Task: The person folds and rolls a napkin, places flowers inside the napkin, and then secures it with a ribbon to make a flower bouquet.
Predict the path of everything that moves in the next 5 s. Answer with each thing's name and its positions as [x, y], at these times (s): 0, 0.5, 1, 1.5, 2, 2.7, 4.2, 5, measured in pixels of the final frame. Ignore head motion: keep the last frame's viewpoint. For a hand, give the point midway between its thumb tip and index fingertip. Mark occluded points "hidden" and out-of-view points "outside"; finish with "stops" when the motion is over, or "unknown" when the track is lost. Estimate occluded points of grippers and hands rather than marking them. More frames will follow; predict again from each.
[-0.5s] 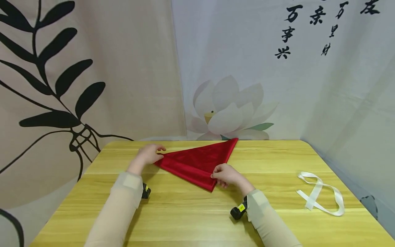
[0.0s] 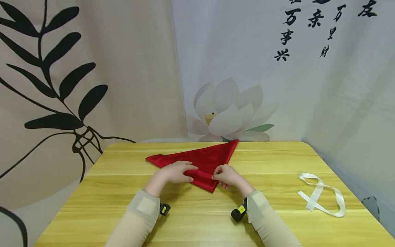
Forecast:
left hand: [191, 174] [200, 189] [202, 191] [202, 190] [196, 185] [196, 185] [189, 176] [189, 176]
right hand: [210, 178] [210, 178] [209, 175] [206, 182] [206, 187] [208, 188] [208, 183] [209, 183]

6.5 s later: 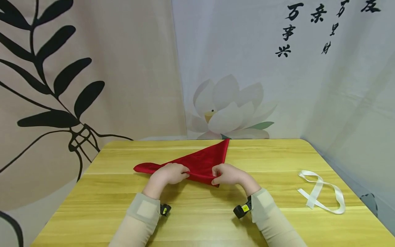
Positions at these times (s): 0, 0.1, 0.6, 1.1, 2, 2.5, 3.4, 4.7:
left hand: [186, 176] [186, 176] [184, 173] [185, 169] [184, 166] [184, 164] [205, 181] [198, 179]
right hand: [211, 180] [211, 180] [211, 177] [212, 173] [214, 174] [214, 172] [214, 173] [210, 179]

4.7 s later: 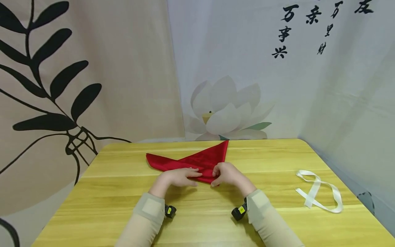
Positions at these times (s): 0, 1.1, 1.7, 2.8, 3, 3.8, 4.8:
red satin napkin: [193, 164] [194, 163] [194, 164] [193, 167] [193, 167] [195, 169] [192, 172]
left hand: [196, 180] [197, 181] [191, 177] [192, 178] [191, 177] [190, 174] [179, 174]

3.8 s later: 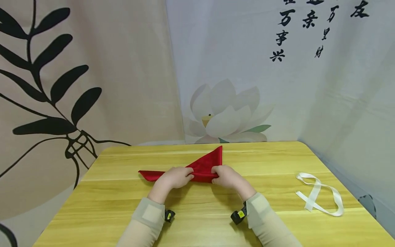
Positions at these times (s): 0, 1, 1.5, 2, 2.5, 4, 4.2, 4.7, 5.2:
left hand: [190, 177] [178, 177] [172, 172] [166, 167] [167, 165] [188, 182] [187, 181] [187, 176] [189, 176]

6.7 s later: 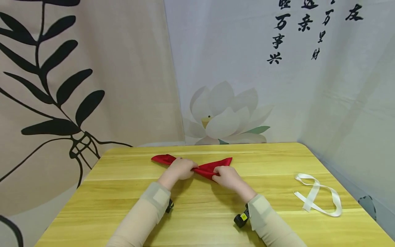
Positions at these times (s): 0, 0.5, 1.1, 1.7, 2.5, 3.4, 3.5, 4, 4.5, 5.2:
left hand: [192, 171] [192, 170] [195, 165] [198, 161] [203, 167] [210, 176] unknown
right hand: [210, 177] [211, 175] [213, 171] [215, 170] [216, 171] [216, 178] [216, 179] [215, 180] [214, 185] [217, 181]

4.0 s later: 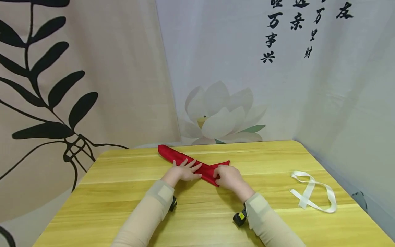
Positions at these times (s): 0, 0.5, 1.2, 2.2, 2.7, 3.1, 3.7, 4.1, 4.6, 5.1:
right hand: [211, 180] [211, 184] [213, 181] [219, 171] [220, 165] [222, 165] [224, 165] [223, 167] [221, 170] [220, 174]

